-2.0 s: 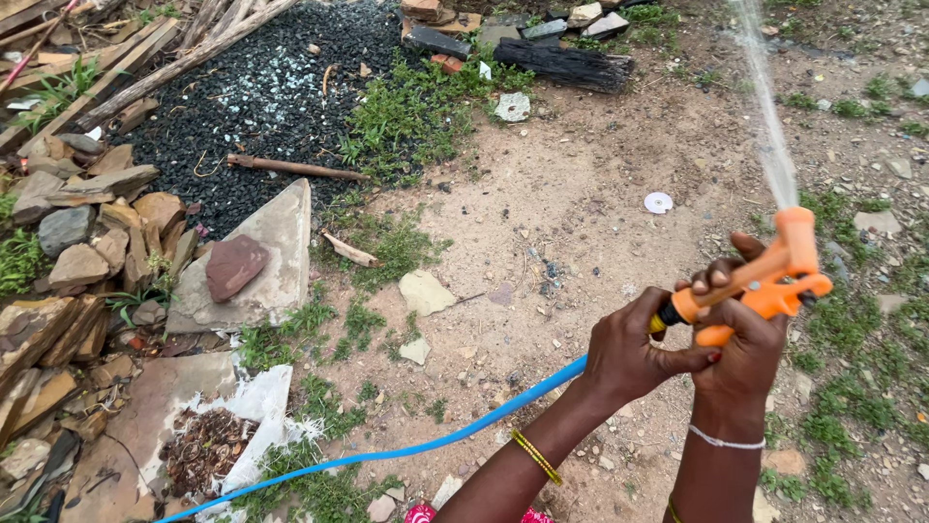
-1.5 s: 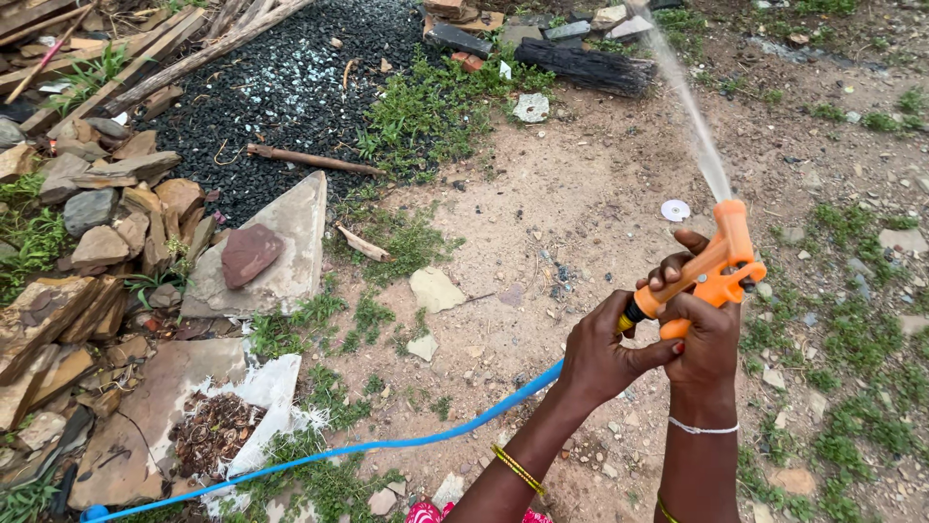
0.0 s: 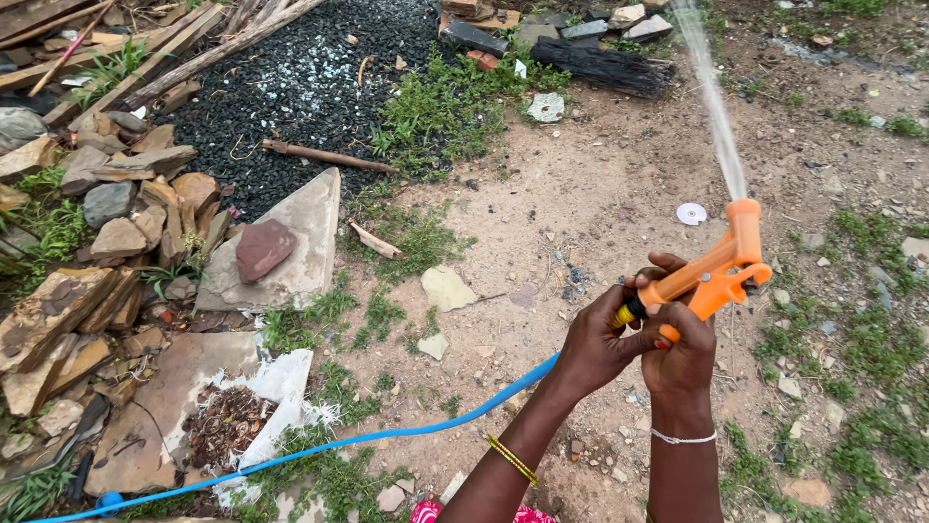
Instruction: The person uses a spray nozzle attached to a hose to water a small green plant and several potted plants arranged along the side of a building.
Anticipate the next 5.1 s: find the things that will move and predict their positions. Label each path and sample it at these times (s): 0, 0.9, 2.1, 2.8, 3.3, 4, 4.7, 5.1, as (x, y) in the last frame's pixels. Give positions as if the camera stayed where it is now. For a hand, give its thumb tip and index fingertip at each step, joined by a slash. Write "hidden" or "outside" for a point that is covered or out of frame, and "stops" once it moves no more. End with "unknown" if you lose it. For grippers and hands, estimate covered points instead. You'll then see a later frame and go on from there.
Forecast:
orange spray nozzle: (718, 269) (672, 274) (623, 273) (564, 247) (568, 255) (614, 272) (711, 288) (696, 285)
blue garden hose: (348, 439) (268, 444) (260, 429) (233, 432) (268, 422) (241, 451) (273, 490) (257, 504)
left hand: (668, 337)/(646, 295) (613, 342)/(605, 292) (570, 340)/(569, 286) (504, 315)/(524, 259) (534, 331)/(527, 275) (575, 353)/(567, 298) (667, 368)/(634, 327) (656, 361)/(630, 320)
right hand: (662, 313)/(658, 259) (615, 311)/(624, 261) (564, 312)/(581, 254) (513, 282)/(530, 229) (506, 298)/(529, 239) (559, 330)/(575, 257) (658, 343)/(667, 270) (649, 335)/(654, 264)

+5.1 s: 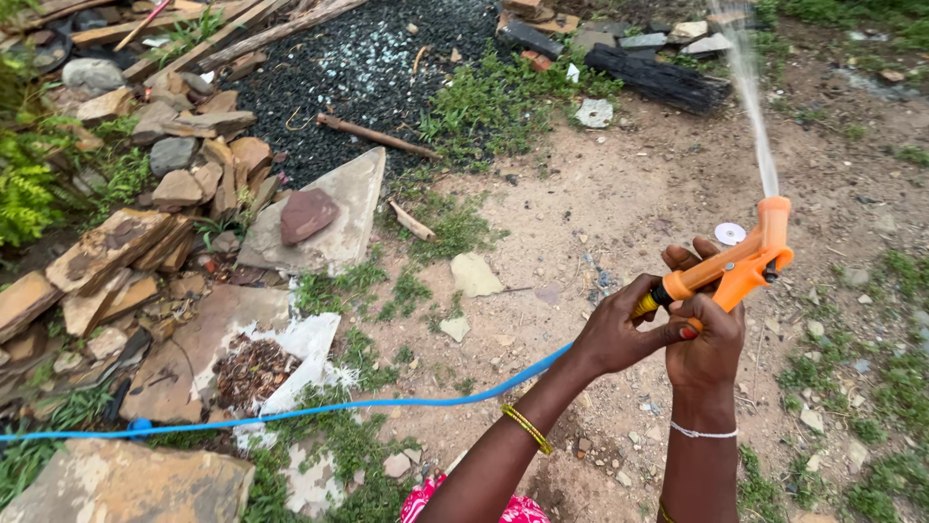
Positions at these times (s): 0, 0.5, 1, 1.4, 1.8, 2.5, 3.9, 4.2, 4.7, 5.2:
orange spray nozzle: (740, 266) (700, 260) (629, 275) (492, 283) (413, 275) (179, 251) outside outside outside outside
blue garden hose: (305, 411) (258, 425) (153, 442) (78, 449) (42, 456) outside outside outside outside outside
left hand: (692, 333)/(668, 299) (652, 326)/(640, 289) (569, 334)/(577, 283) (445, 340)/(467, 301) (378, 341)/(405, 304) (206, 315)/(210, 276) outside outside outside outside
right hand: (687, 309)/(701, 244) (646, 301)/(663, 242) (565, 313)/(599, 250) (433, 317)/(471, 262) (365, 316)/(390, 262) (133, 305)/(142, 246) outside outside outside outside

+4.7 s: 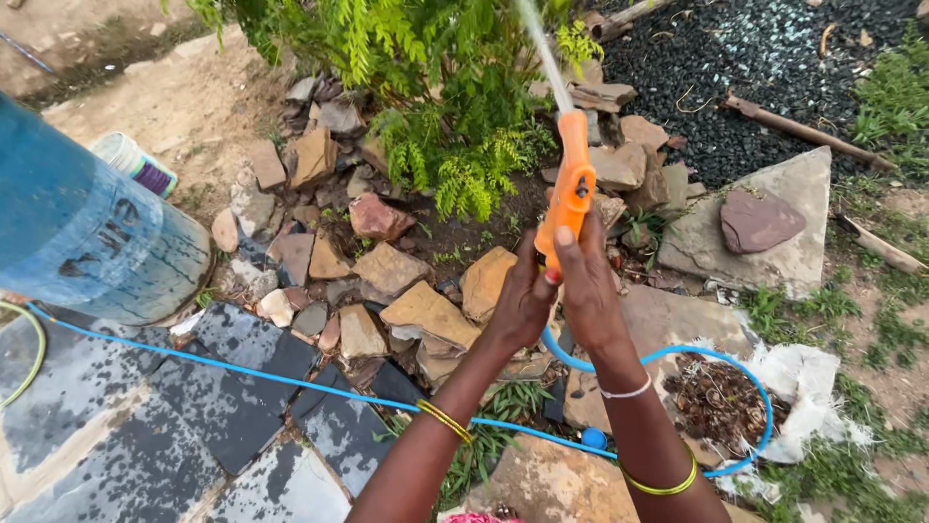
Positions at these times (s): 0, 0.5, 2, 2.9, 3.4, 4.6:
orange spray nozzle: (570, 189) (509, 214) (199, 258) outside outside outside
blue garden hose: (399, 405) (307, 377) (306, 486) (83, 446) outside outside
left hand: (552, 269)/(544, 228) (479, 274)/(512, 259) (178, 276)/(214, 318) outside outside outside
right hand: (567, 231)/(568, 191) (463, 230)/(492, 194) (293, 509)/(306, 490) (37, 480)/(58, 466) outside outside

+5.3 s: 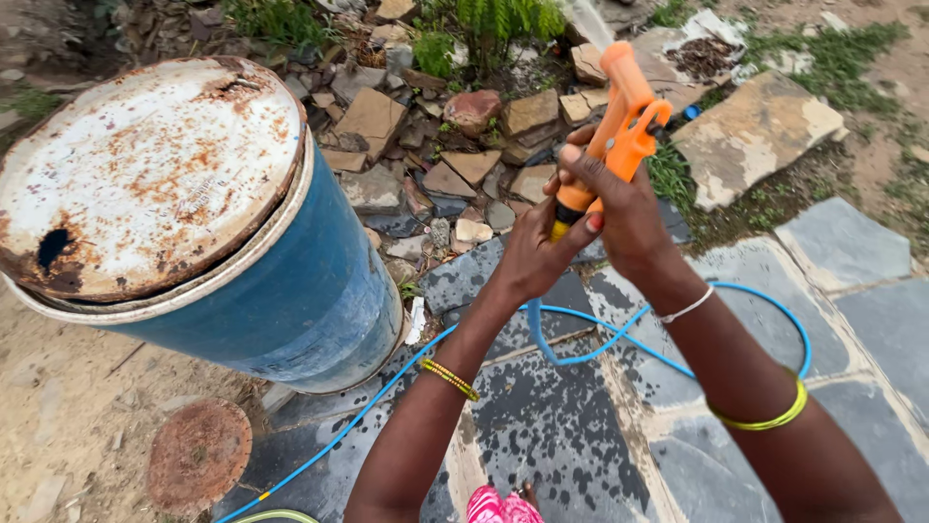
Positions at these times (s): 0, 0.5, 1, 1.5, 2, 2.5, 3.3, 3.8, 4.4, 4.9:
orange spray nozzle: (617, 134) (597, 256) (583, 312) (345, 294) (365, 252) (442, 211) (463, 213) (467, 214) (397, 166) (346, 188)
blue garden hose: (610, 341) (569, 441) outside (342, 483) (340, 449) (379, 414) (408, 401) (410, 408) (396, 387) (367, 388)
left hand: (596, 221)/(592, 208) (572, 350)/(574, 325) (525, 433)/(549, 371) (326, 398)/(372, 353) (340, 341)/(380, 296) (388, 292)/(423, 237) (423, 287)/(453, 227) (422, 291)/(456, 232) (366, 238)/(408, 214) (322, 251)/(364, 233)
right hand: (572, 155)/(573, 140) (550, 282)/(549, 259) (502, 353)/(524, 302) (270, 333)/(301, 285) (303, 277)/(332, 245) (394, 222)/(424, 191) (417, 223)/(443, 194) (418, 227)/(446, 199) (383, 263)/(420, 196) (313, 286)/(359, 218)

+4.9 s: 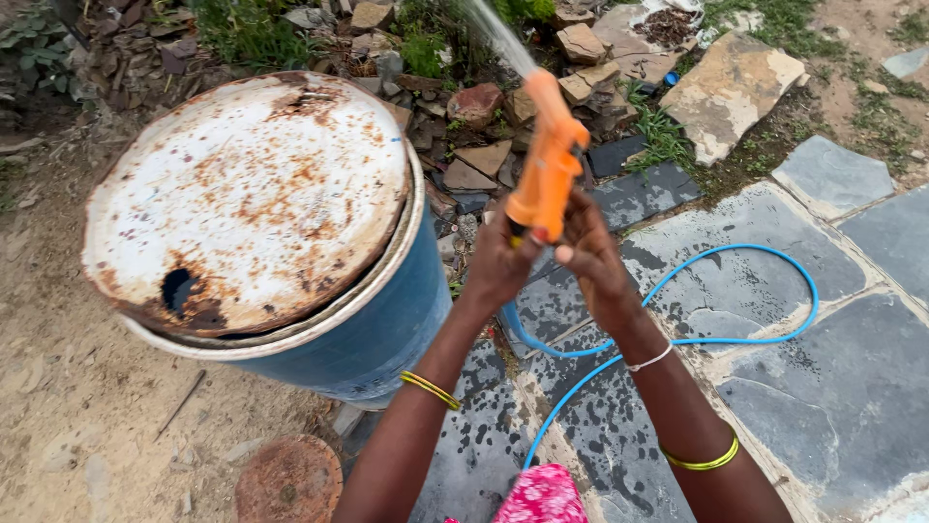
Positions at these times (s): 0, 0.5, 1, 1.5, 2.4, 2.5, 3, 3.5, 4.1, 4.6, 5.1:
orange spray nozzle: (549, 160) (495, 270) (214, 378) outside outside outside outside outside outside outside outside
blue garden hose: (602, 349) (546, 395) (316, 492) (186, 510) outside outside outside outside outside (34, 489) outside
left hand: (545, 222)/(539, 209) (461, 344)/(489, 295) (175, 468)/(263, 399) outside/(99, 415) outside outside outside outside outside outside outside
right hand: (552, 255)/(555, 190) (436, 288)/(452, 249) (146, 414)/(177, 376) outside outside outside outside outside outside (33, 497)/(45, 490) outside

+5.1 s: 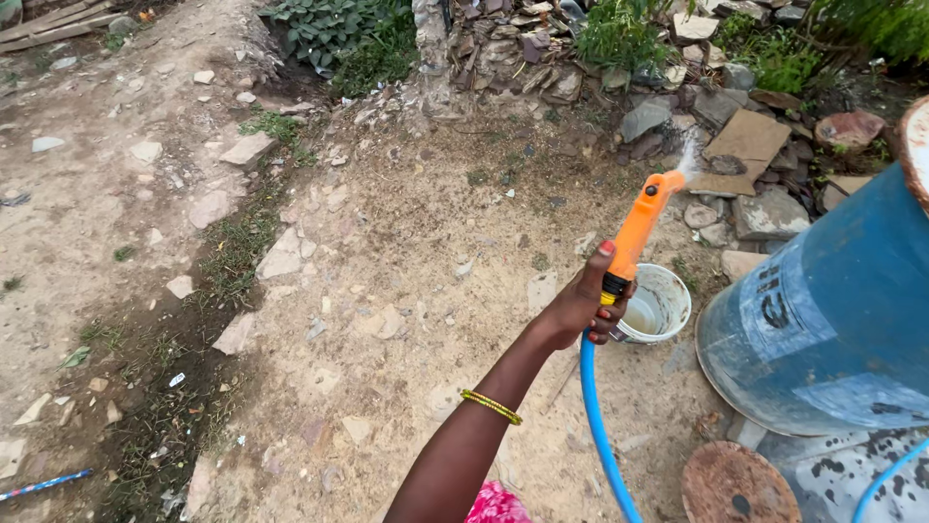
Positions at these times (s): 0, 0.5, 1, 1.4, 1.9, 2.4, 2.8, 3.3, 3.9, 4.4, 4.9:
orange spray nozzle: (639, 230) (477, 139) (275, 153) (205, 320) (130, 255) outside outside outside outside outside outside
blue garden hose: (599, 433) (424, 367) (118, 453) (223, 465) (190, 445) (58, 328) outside outside outside outside outside
left hand: (607, 244)/(623, 298) (437, 153)/(463, 212) (214, 185)/(277, 203) (218, 366)/(249, 331) (134, 299)/(165, 281) outside outside outside outside outside outside
right hand: (661, 475)/(672, 468) (520, 393)/(529, 382) (307, 314)/(322, 292) (107, 331)/(146, 293) (90, 264)/(107, 257) outside outside outside outside outside outside

